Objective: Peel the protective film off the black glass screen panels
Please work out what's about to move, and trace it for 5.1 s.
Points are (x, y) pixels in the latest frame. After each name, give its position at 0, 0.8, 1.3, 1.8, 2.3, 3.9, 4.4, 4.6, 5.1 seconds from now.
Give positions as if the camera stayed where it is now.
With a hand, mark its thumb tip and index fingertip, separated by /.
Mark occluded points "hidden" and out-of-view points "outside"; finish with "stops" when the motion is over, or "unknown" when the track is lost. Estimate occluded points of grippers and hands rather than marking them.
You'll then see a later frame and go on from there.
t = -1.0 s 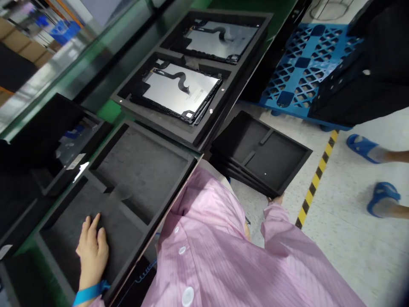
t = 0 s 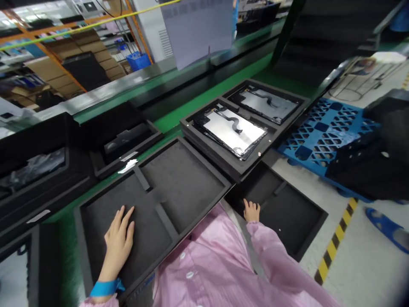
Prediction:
empty black foam tray: (152, 209) (152, 209) (156, 207) (135, 225) (24, 150) outside stops
black foam tray with screen panels: (246, 122) (246, 122) (246, 122) (246, 122) (246, 122) (213, 122) (184, 172) (179, 180) (161, 208)
black glass screen panel: (230, 130) (230, 130) (230, 130) (230, 130) (230, 130) (230, 130) (178, 187) (169, 196) (131, 236)
left hand: (132, 220)/(133, 209) (148, 222)/(142, 209) (96, 306)/(94, 303) outside (98, 272)/(97, 257) (201, 130)/(179, 118) (127, 190)/(106, 173) (66, 223)/(56, 214) (82, 265)/(72, 240)
right hand: (242, 206)/(245, 200) (199, 151)/(193, 148) (190, 167)/(197, 151) (190, 170)/(197, 166) (59, 155)/(64, 163) unknown

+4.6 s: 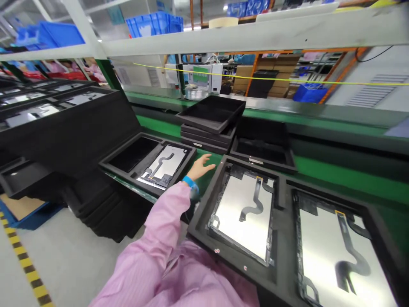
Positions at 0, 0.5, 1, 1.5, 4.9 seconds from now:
black foam tray with screen panels: (306, 235) (282, 235) stops
black glass screen panel: (270, 225) (242, 216) (247, 212) (224, 209) (230, 205)
clear protective film: hidden hidden hidden (224, 205) (234, 190)
left hand: (216, 166)/(215, 156) (213, 195)/(218, 178) (203, 190)/(208, 196) (220, 203)/(214, 175) (213, 179)/(200, 166)

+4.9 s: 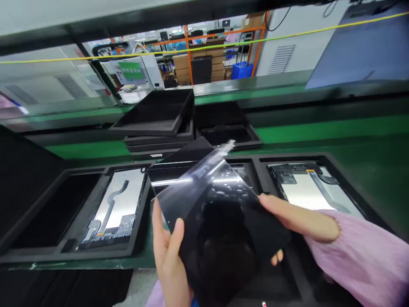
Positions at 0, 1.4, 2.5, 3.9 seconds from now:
black glass screen panel: (217, 226) (237, 235) (249, 225) (256, 211)
clear protective film: (214, 209) (237, 235) (249, 225) (256, 209)
left hand: (181, 209)/(159, 193) (209, 217)/(197, 194) (221, 227)/(220, 212) (225, 249)/(201, 189)
right hand: (255, 189)/(237, 189) (223, 155)/(229, 157) (289, 169)/(291, 138) (285, 145)/(267, 154)

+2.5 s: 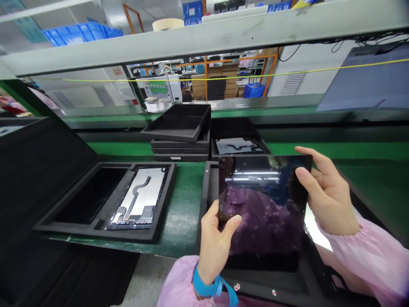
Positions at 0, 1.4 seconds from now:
clear protective film: (263, 211) (269, 204)
left hand: (240, 213)/(238, 202) (244, 227)/(221, 185)
right hand: (296, 170)/(298, 148) (294, 155)/(278, 163)

